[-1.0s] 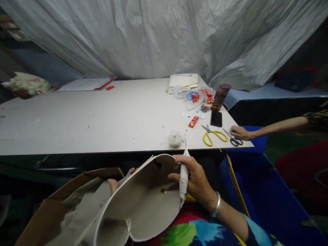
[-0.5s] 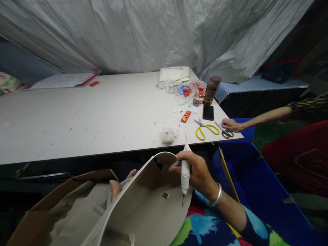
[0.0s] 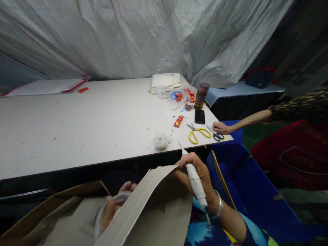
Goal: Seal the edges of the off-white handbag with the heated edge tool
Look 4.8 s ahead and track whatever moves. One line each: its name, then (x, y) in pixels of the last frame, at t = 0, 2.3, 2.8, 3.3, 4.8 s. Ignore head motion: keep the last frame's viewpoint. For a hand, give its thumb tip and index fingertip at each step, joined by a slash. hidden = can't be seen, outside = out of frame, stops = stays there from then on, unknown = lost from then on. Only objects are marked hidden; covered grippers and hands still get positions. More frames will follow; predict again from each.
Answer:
off-white handbag: (149, 210) hidden hidden (127, 225) (127, 234)
white-wrapped heated edge tool: (195, 180) hidden hidden (170, 199) (156, 188)

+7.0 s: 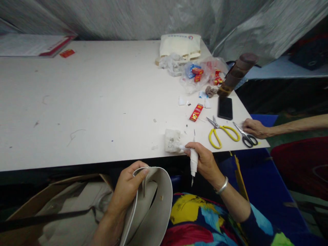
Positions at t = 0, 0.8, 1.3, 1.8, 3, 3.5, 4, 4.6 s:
off-white handbag: (150, 206) (151, 204) (142, 177) (144, 213) (156, 214) (158, 216) (156, 222) (155, 228)
white-wrapped heated edge tool: (194, 159) (190, 161) (192, 151) (194, 142) (209, 155) (200, 154) (205, 157) (191, 162)
left hand: (150, 168)/(147, 173) (150, 169)/(148, 174) (152, 182)/(152, 176) (148, 179)/(148, 181) (161, 173)/(160, 175) (163, 175)/(162, 176) (166, 177)/(164, 177) (168, 180)/(167, 181)

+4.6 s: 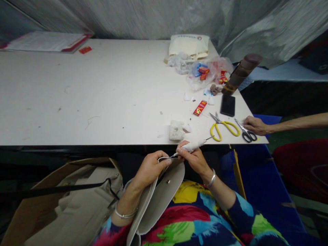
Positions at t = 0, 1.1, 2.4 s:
white-wrapped heated edge tool: (192, 146) (204, 141) (188, 145)
left hand: (171, 161)/(170, 162) (165, 157)/(164, 158) (163, 158)/(160, 158)
right hand: (177, 149)/(178, 152) (190, 135)/(189, 137) (172, 150)/(172, 152)

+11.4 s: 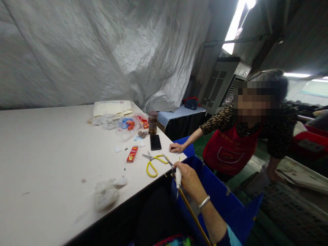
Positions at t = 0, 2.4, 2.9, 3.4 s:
white-wrapped heated edge tool: (178, 177) (154, 162) (156, 177) (153, 206)
right hand: (174, 173)/(173, 170) (155, 160)/(152, 157) (153, 168)/(150, 166) (142, 197)/(142, 192)

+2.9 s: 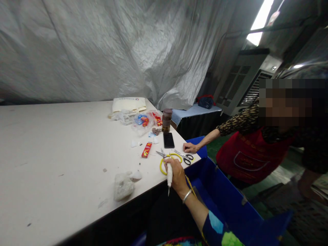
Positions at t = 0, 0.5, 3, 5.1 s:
white-wrapped heated edge tool: (170, 174) (168, 204) outside (154, 206)
right hand: (167, 166)/(164, 163) (157, 193)/(157, 188) outside (137, 203)/(133, 207)

